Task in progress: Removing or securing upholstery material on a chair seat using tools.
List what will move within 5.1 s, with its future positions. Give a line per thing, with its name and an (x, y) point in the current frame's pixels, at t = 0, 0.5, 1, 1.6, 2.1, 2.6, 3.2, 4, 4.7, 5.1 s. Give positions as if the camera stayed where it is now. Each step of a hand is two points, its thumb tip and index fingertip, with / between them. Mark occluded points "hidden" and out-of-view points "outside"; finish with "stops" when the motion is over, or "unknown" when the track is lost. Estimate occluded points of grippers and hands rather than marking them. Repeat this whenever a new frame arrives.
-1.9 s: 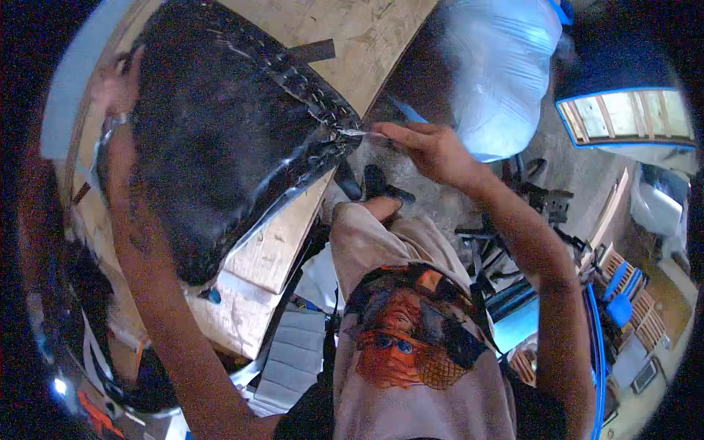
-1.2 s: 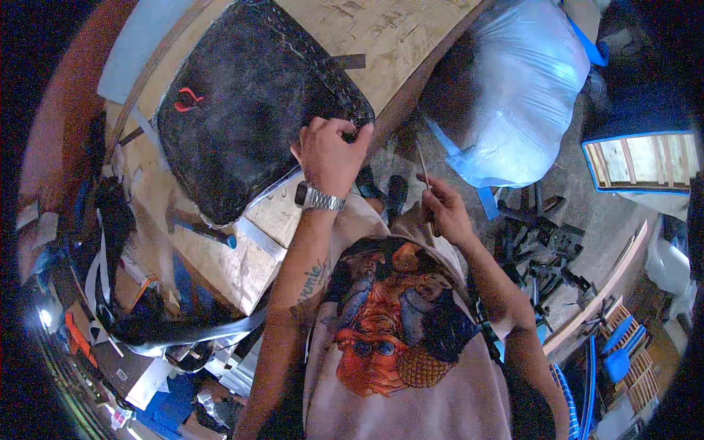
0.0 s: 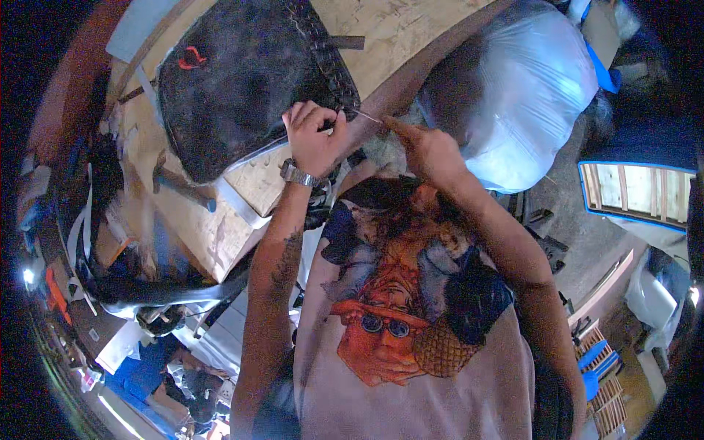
black upholstered chair seat: (251, 86) (254, 90) (250, 86) (250, 81) (251, 76) (249, 77) (269, 92) (260, 73) (279, 66) (297, 69)
screwdriver with yellow and black handle: (387, 124) (390, 117) (381, 118) (382, 121) (382, 127) (375, 125) (394, 141) (415, 101) (408, 121) (388, 110)
left hand: (340, 118)/(333, 126) (326, 108)/(318, 106) (288, 83)/(275, 50) (286, 86)/(275, 46) (286, 84)/(276, 44) (288, 81)/(277, 46) (202, 37)/(183, 34) (311, 145)/(285, 145) (370, 96)/(363, 102) outside
right hand: (405, 154)/(391, 128) (422, 143)/(394, 115) (415, 145)/(385, 115) (413, 143)/(380, 114) (396, 145)/(380, 121) (369, 131)/(381, 107) (402, 136)/(392, 140) (417, 108)/(411, 99) (408, 135)/(410, 109) (393, 154)/(396, 113)

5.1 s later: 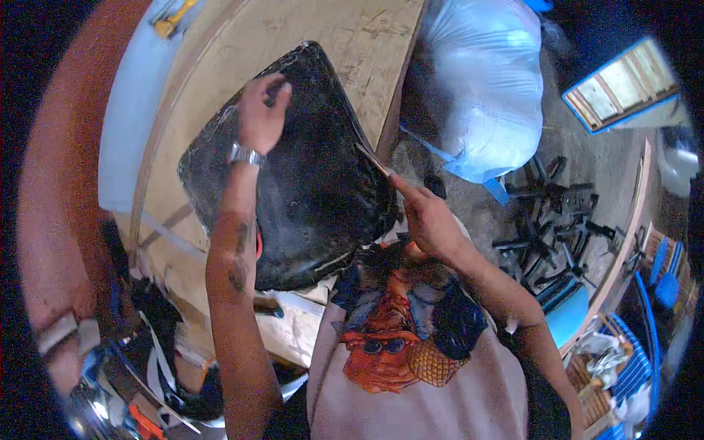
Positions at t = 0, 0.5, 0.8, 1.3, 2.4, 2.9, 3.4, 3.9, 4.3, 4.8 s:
black upholstered chair seat: (295, 176) (302, 173) (300, 167) hidden (299, 159) (294, 158) (293, 143) (294, 149) (299, 142) (306, 135)
screwdriver with yellow and black handle: (389, 176) (396, 189) (395, 183) (393, 179) (389, 181) (386, 148) (382, 156) (393, 113) (384, 158) (383, 122)
left hand: (288, 87)/(279, 77) (308, 49)/(291, 58) (304, 50)/(289, 59) unknown
right hand: (412, 212)/(398, 176) (401, 237)/(402, 189) (403, 230)/(398, 184) (398, 225)/(396, 177) (401, 218)/(394, 182) (411, 180)/(395, 147) (397, 186)/(383, 152) (432, 113)/(407, 110) (400, 184)/(389, 156) (400, 142)/(384, 121)

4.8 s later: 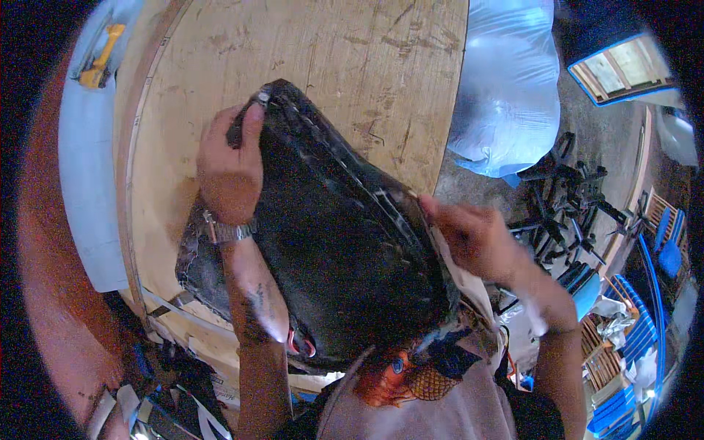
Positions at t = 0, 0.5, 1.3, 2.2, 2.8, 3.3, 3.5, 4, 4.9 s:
black upholstered chair seat: (312, 236) (308, 246) (295, 254) (298, 258) (295, 257) (296, 257) (290, 257) (321, 278) (321, 273)
screwdriver with yellow and black handle: (418, 198) (416, 231) (407, 229) (385, 170) (379, 168) (363, 153) (351, 141) (442, 191) (453, 174)
left hand: (252, 110)/(239, 111) (268, 119)/(250, 118) (271, 120)/(249, 117) (262, 118)/(243, 117) (276, 114)/(253, 111) (267, 116)/(245, 113) (264, 117)/(242, 114) (377, 137)/(349, 119) (376, 138)/(348, 122)
right hand: (444, 227)/(422, 201) (440, 267)/(423, 228) (435, 273)/(416, 231) (456, 229)/(397, 163) (419, 232)/(382, 168) (411, 221)/(371, 156) (399, 204)/(357, 138) (449, 241)/(450, 187) (466, 215)/(458, 171)

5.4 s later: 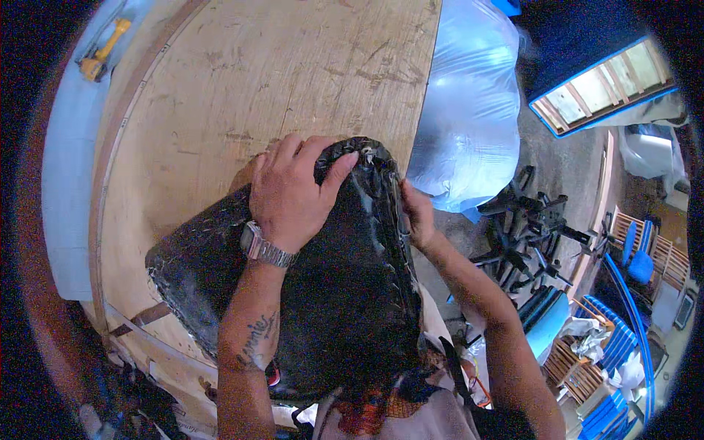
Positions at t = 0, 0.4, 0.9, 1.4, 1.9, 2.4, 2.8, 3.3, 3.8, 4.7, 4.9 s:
black upholstered chair seat: (301, 275) (305, 305) (314, 324) (320, 324) (301, 330) (273, 348) (274, 349) (281, 363) (285, 391) (321, 388) (321, 388)
screwdriver with yellow and black handle: (403, 189) (407, 194) (436, 207) (396, 65) (307, 110) stops
red-handled pliers: (273, 375) (273, 375) (273, 375) (273, 375) (273, 375) (273, 375) (273, 375) (210, 355) (280, 351) (477, 266) (464, 277)
left hand: (347, 160)/(322, 144) (359, 181)/(336, 163) (403, 205)/(368, 176) (424, 237)/(401, 227) (421, 267)/(419, 255) (399, 305)/(396, 301) (399, 311)/(385, 314) (366, 360)/(348, 368) (366, 390)/(354, 394) (489, 299)/(485, 274) (468, 306)/(433, 314)
right hand: (397, 213)/(391, 183) (413, 202)/(415, 200) (438, 214)/(446, 213) (407, 69)/(396, 57) (391, 204)/(377, 178) (400, 250)/(379, 232) (303, 333)/(274, 323) (221, 346)/(184, 336) (296, 345)/(263, 331) (498, 287)/(464, 279) (475, 286)/(470, 287)

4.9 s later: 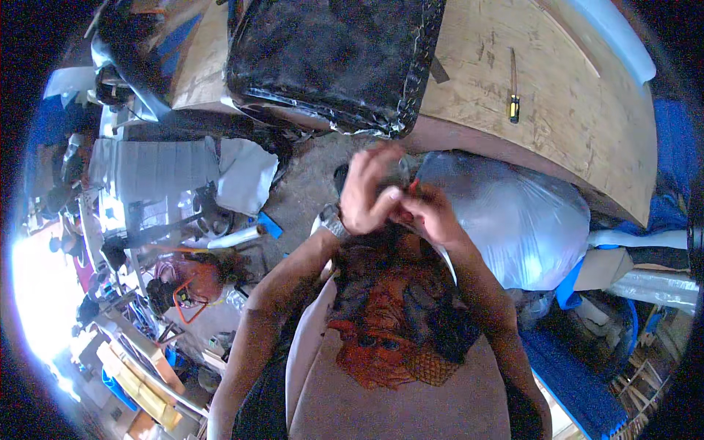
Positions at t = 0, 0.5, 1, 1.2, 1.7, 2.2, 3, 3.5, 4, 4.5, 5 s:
red-handled pliers: (409, 191) (381, 174) (426, 178) (423, 175) (413, 172) (409, 170) (402, 173) (398, 161) (399, 168) (395, 170) (401, 188)
left hand: (399, 186)/(396, 149) (381, 183)/(387, 146) (397, 153)/(392, 140) (388, 155)/(384, 147) (370, 160)/(365, 153) (367, 163)/(362, 156) (369, 167)/(366, 157) (369, 164)/(365, 157) (370, 166)/(367, 157) (370, 169)/(366, 160) (337, 168)/(334, 160)
right hand: (405, 201)/(400, 199) (388, 164)/(373, 173) (426, 171)/(416, 175) (427, 164)/(416, 181) (412, 160)/(406, 180) (398, 157)/(400, 173) (395, 158)/(388, 179) (385, 161)/(391, 172) (393, 158)/(388, 176) (390, 154)/(388, 173) (383, 189)/(390, 190)

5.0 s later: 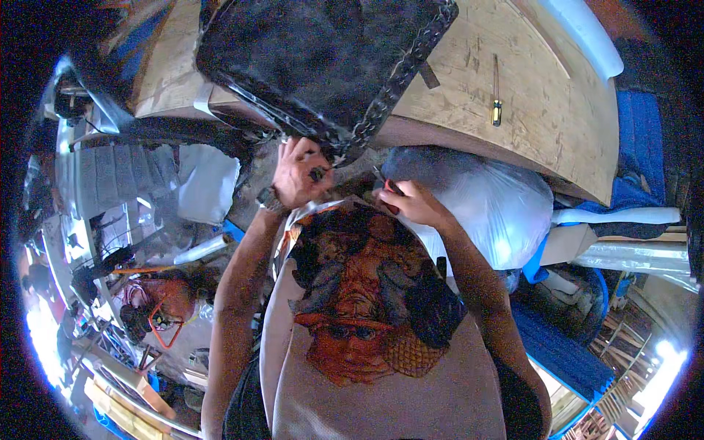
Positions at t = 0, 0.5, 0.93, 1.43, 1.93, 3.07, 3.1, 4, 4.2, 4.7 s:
red-handled pliers: (389, 189) (374, 175) (363, 168) (363, 185) (354, 179) (360, 176) (356, 183) (361, 180) (360, 173) (360, 161)
right hand: (376, 193)/(380, 192) (372, 163)/(363, 185) (355, 166)/(359, 159) (357, 174)/(350, 195) (349, 159)/(348, 178) (349, 176)/(360, 179) (350, 187)/(359, 193) (364, 144)/(357, 169) (347, 154)/(353, 172) (351, 160)/(356, 150)

